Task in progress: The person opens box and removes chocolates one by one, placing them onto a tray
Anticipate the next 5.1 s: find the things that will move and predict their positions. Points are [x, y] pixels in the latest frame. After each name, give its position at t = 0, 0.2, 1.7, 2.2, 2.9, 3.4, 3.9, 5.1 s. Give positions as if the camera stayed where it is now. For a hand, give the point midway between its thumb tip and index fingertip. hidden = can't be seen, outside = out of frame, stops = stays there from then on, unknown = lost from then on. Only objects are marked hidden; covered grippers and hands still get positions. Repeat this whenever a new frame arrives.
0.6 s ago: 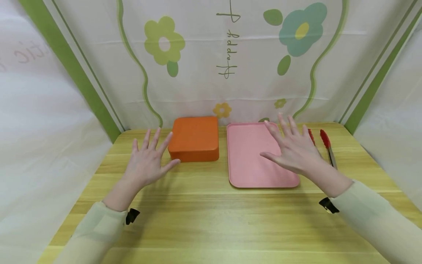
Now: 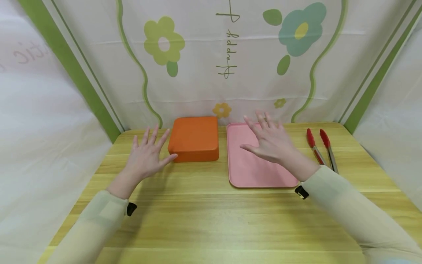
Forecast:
right hand: [243, 132] [237, 132] [216, 130] [215, 132] stops

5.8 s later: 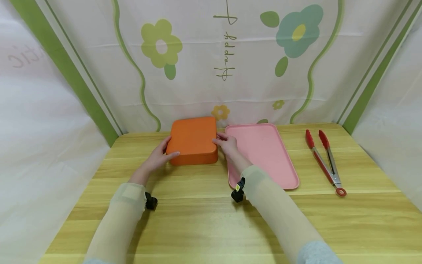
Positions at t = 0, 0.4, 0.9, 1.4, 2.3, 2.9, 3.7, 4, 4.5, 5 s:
orange square box lid: [193, 136] [192, 135] [191, 132] [190, 132] [191, 148] [192, 160] [190, 180] [191, 186] [191, 190] [191, 191]
left hand: [173, 144] [172, 143] [167, 138] [165, 139] [163, 146] [164, 156] [162, 174] [163, 180] [165, 183] [165, 185]
right hand: [214, 136] [213, 134] [213, 132] [214, 130] [216, 138] [217, 150] [216, 170] [218, 176] [217, 179] [216, 181]

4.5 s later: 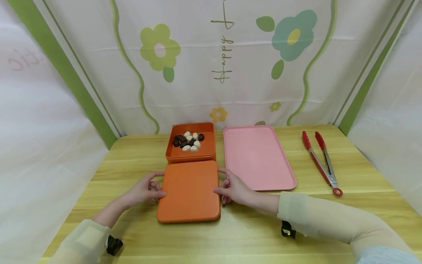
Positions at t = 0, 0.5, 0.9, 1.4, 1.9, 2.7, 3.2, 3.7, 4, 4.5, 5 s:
left hand: [163, 184] [164, 186] [163, 187] [163, 187] [162, 187] [161, 186] [158, 177] [158, 153] [167, 147] stops
right hand: [215, 180] [214, 182] [213, 182] [212, 182] [212, 186] [210, 187] [216, 181] [230, 177] [239, 174] [255, 165] [276, 160]

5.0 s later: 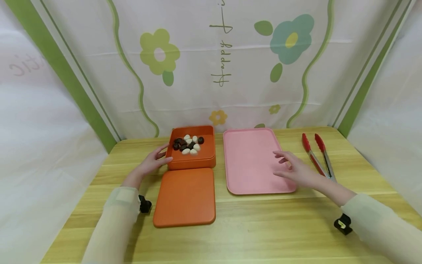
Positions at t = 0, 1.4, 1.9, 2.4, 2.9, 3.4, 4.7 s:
red-tipped metal tongs: [320, 160] [320, 160] [321, 161] [321, 159] [320, 152] [312, 144] [277, 141]
right hand: [275, 162] [325, 152] [323, 157] [324, 157] [321, 149] [310, 142] [274, 142]

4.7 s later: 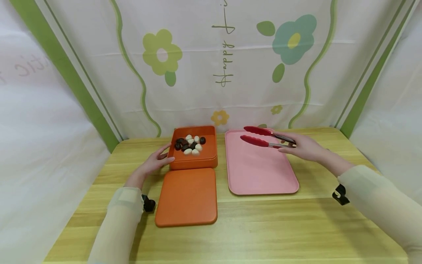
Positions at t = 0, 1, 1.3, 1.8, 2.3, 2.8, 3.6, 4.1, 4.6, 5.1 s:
red-tipped metal tongs: [280, 142] [258, 137] [250, 135] [236, 134] [225, 137] [220, 140] [216, 143] [218, 142] [220, 135] [232, 129]
white oval chocolate: [195, 152] [195, 152] [195, 152] [195, 152] [195, 152] [195, 152] [194, 153] [194, 151] [194, 141] [202, 134]
right hand: [276, 142] [254, 138] [246, 136] [232, 136] [222, 139] [216, 144] [212, 148] [214, 146] [217, 138] [227, 132]

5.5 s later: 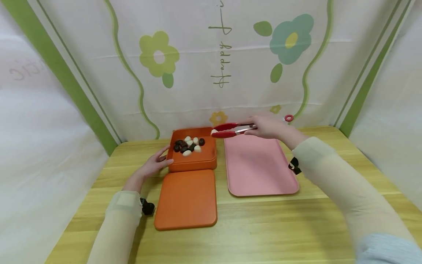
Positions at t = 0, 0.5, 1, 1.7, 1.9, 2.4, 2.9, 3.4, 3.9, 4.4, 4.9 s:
red-tipped metal tongs: [246, 128] [261, 129] [265, 130] [257, 134] [256, 135] [257, 135] [259, 132] [253, 129] [242, 130] [226, 135] [220, 137]
white oval chocolate: [214, 131] [230, 131] [237, 132] [233, 137] [232, 138] [233, 139] [233, 139] [233, 139] [233, 139] hidden hidden
right hand: [241, 131] [257, 132] [263, 132] [254, 137] [253, 138] [254, 138] [258, 134] [250, 131] [237, 132] [222, 137] [217, 140]

